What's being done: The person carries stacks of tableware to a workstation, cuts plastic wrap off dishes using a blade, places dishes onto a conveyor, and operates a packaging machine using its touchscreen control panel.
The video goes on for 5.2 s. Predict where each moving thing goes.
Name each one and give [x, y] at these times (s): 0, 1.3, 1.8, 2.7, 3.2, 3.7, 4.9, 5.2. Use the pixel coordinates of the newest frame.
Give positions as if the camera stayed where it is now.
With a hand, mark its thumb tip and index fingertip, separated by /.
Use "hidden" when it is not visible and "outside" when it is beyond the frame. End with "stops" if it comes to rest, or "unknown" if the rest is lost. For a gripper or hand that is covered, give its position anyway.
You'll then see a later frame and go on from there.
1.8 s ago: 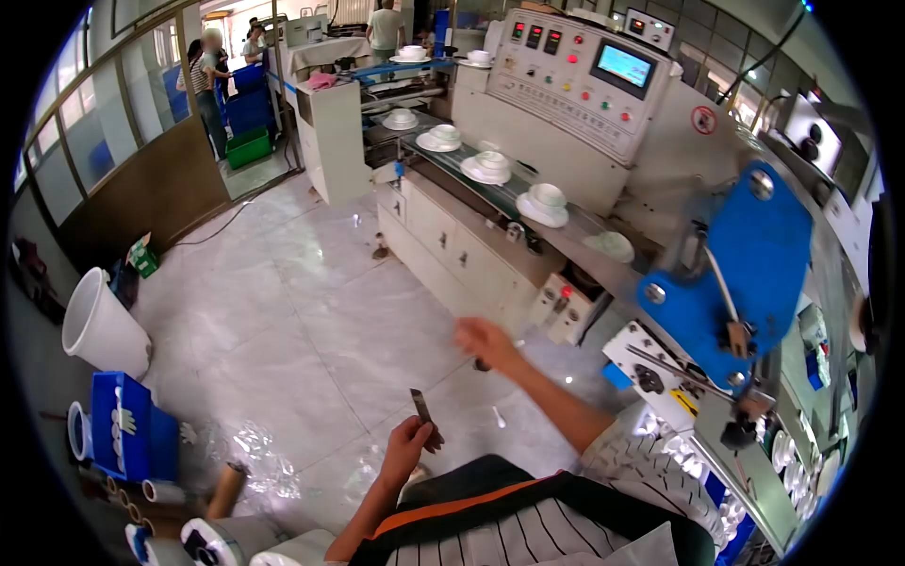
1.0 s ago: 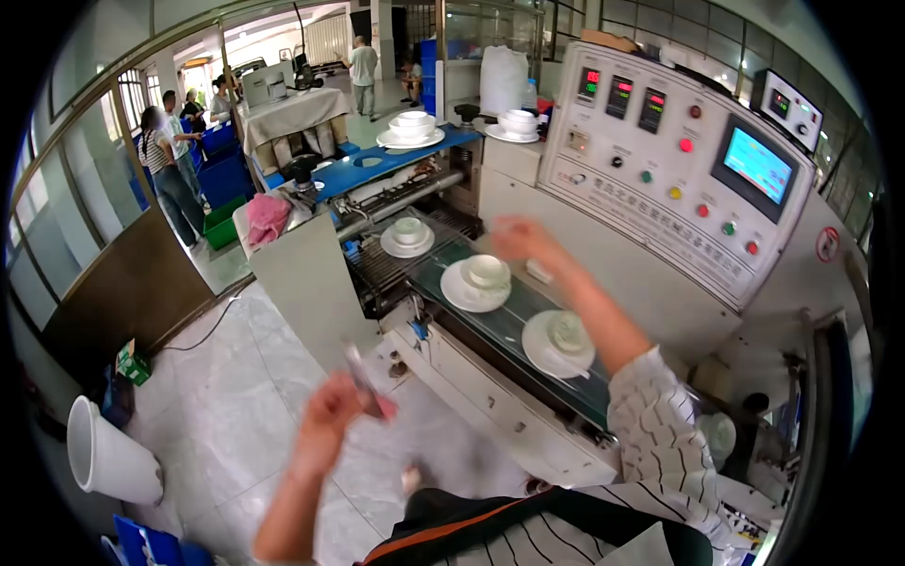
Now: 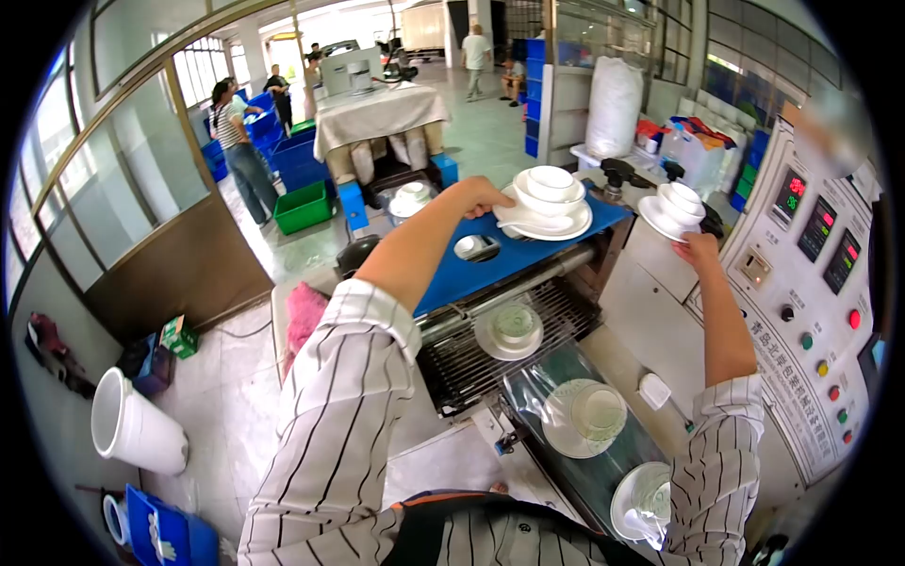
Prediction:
metal blade: hidden [513, 176] outside hidden hidden hidden hidden hidden
large white plate and bowl stack: [544, 202] [588, 212] [586, 532] hidden hidden hidden hidden hidden
small white plate and bowl stack: [673, 212] [675, 264] outside hidden hidden hidden hidden hidden
left hand: [514, 205]/[489, 206] [535, 207]/[532, 220] [563, 542]/[571, 513] unknown
right hand: [681, 233]/[681, 232] [699, 307]/[702, 286] outside unknown

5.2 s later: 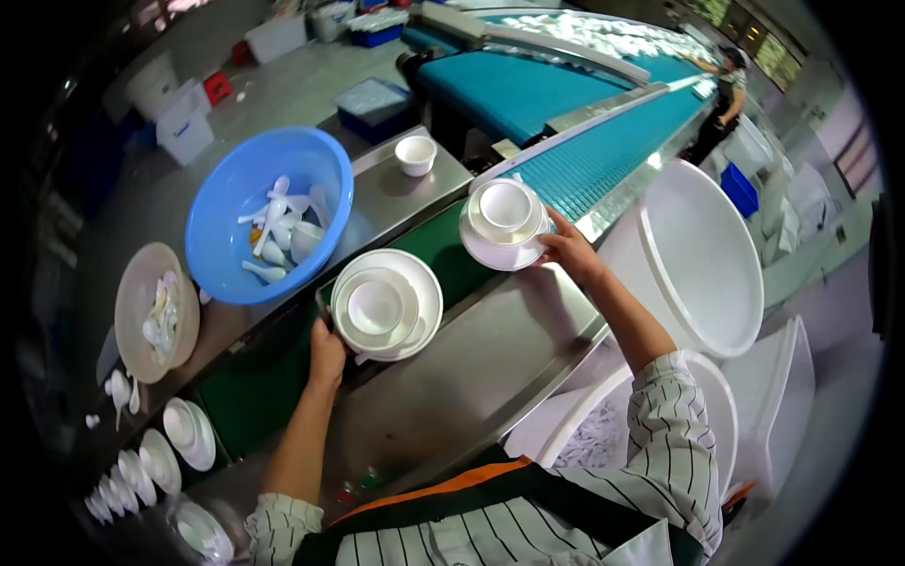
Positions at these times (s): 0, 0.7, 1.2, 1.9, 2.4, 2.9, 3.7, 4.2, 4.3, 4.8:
metal blade: [321, 307] hidden hidden [164, 537] [167, 528] [179, 538] [204, 545] [223, 550] [224, 549] [232, 543]
large white plate and bowl stack: [385, 304] [160, 469] stops
small white plate and bowl stack: [505, 222] [467, 222] [239, 368] stops
left hand: [344, 312]/[345, 300] [217, 516]/[212, 508] [163, 532]/[175, 541] [168, 537]/[181, 540] [174, 529]/[178, 527] [183, 539]/[190, 543] [230, 543]/[221, 537] [229, 554]/[217, 550] [233, 559]/[215, 556] [235, 551]/[224, 549]
right hand: [542, 239]/[538, 209] [425, 325]/[404, 321] [169, 501]/[180, 494] [174, 522]/[172, 509] [167, 512]/[169, 505] [161, 501]/[168, 492] [218, 525]/[219, 519] [212, 529]/[211, 524] stops

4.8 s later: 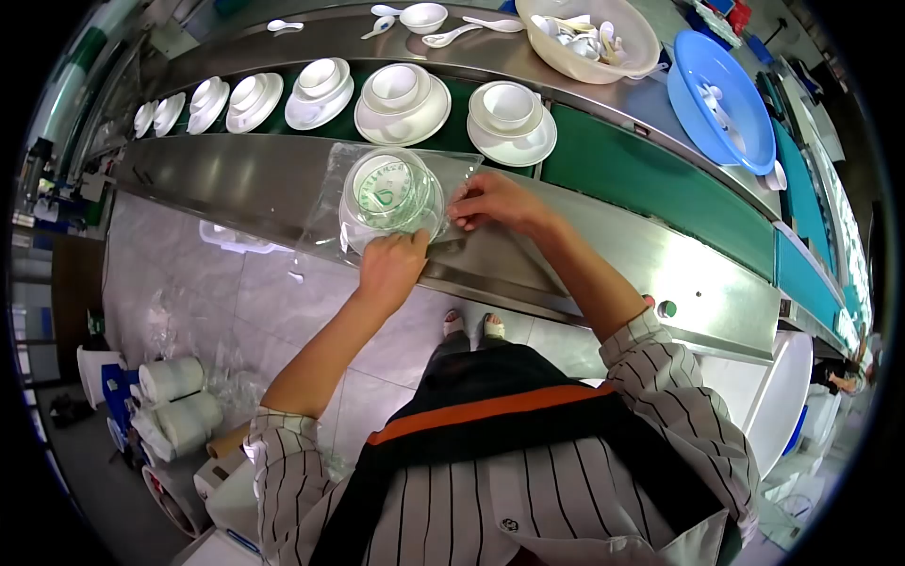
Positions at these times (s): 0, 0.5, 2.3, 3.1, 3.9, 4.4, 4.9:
metal blade: [444, 248] [424, 241] [171, 312] [277, 315] [574, 421] [675, 434] hidden
white tableware set: [389, 198] [368, 195] [649, 201] [656, 183] [566, 134] stops
clear plastic wrapper with green logo: [385, 194] [369, 196] [253, 201] hidden hidden hidden hidden
left hand: [424, 258]/[418, 245] [409, 252]/[406, 244] [213, 301]/[186, 274] [290, 322]/[287, 322] [473, 357]/[471, 356] [675, 439]/[669, 438] [675, 442]/[662, 435]
right hand: [451, 208]/[453, 211] [428, 198]/[433, 189] [715, 214]/[710, 212] [657, 195]/[656, 178] [745, 195]/[754, 170] [593, 441]/[594, 441] [614, 401]/[613, 402]

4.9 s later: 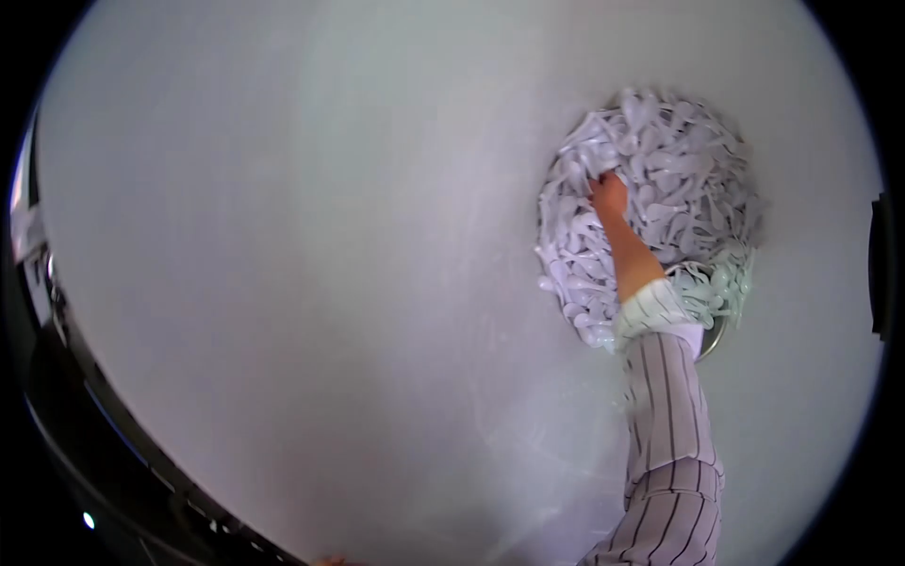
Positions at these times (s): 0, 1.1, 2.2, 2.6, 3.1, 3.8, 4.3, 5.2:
right hand: [593, 183]/[598, 183] [253, 548]/[249, 543] outside outside outside outside outside outside

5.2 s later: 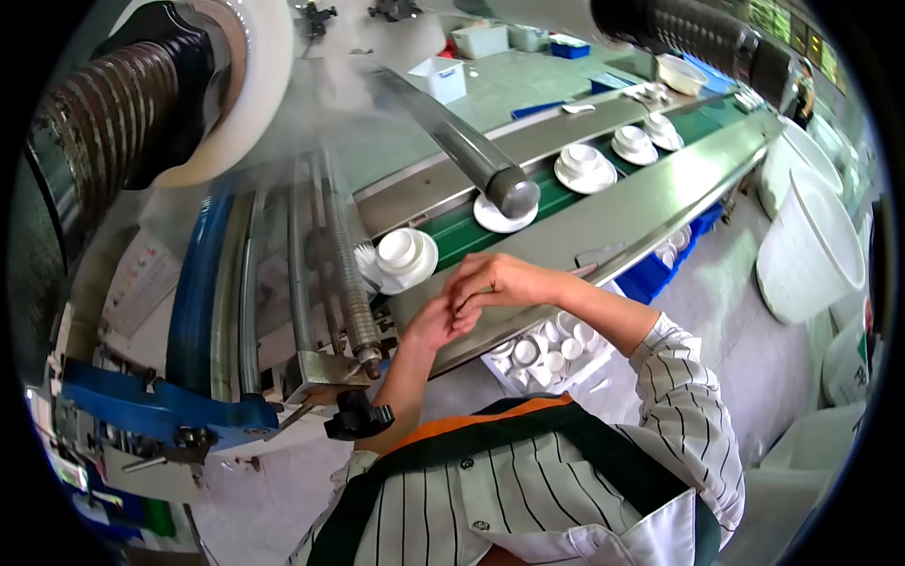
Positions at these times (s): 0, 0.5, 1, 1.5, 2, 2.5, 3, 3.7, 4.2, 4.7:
metal blade: [468, 323] [482, 268] [486, 240] [490, 217] [493, 196] hidden hidden hidden hidden [152, 407]
left hand: [458, 282]/[467, 299] [445, 260]/[447, 250] [465, 328]/[448, 320] [483, 361]/[464, 348] [412, 497]/[401, 493] outside outside [245, 516]/[252, 515] [218, 471]/[222, 474] [221, 454]/[226, 457]
right hand: [471, 305]/[457, 299] [469, 251]/[472, 276] [488, 183]/[490, 193] [627, 282]/[613, 300] [489, 187]/[493, 197] [467, 411]/[458, 403] [335, 523]/[338, 519] [220, 484]/[226, 482] [153, 419]/[157, 419] [149, 398]/[153, 391]

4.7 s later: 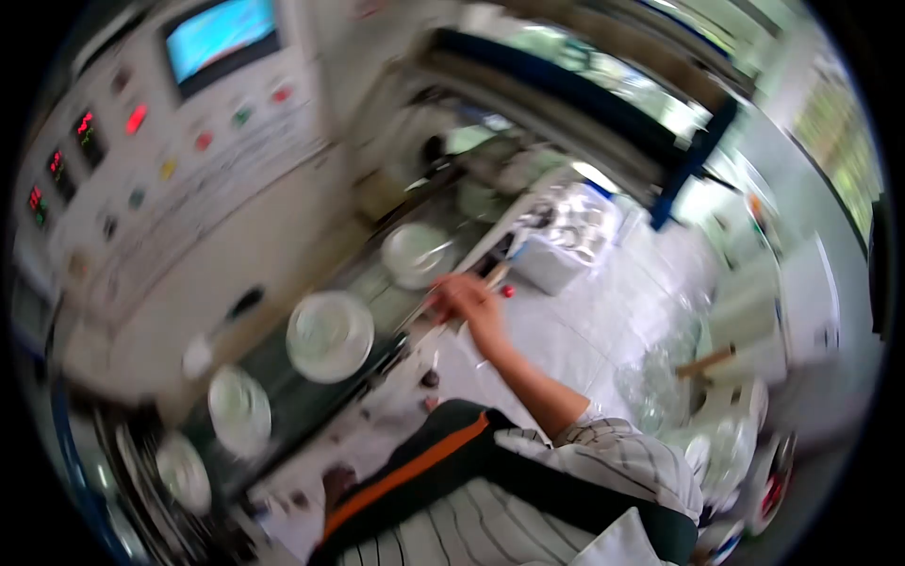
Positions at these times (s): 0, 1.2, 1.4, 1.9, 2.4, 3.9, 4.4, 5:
long strip of clear plastic film: hidden hidden hidden [368, 296] [304, 355] [238, 425] [218, 466] [272, 537]
left hand: [345, 465]/[350, 467] [405, 513]/[409, 511] [406, 515]/[411, 513] [404, 512]/[410, 511] [378, 503]/[383, 502] [392, 508]/[400, 506] [297, 473]/[260, 480] [309, 560]/[312, 556]
right hand: [454, 286]/[437, 281] [247, 111]/[255, 107] [247, 111]/[255, 106] [294, 235]/[285, 216] [366, 310]/[344, 286] [326, 338]/[323, 328] [262, 420]/[263, 409] [176, 442]/[183, 457]

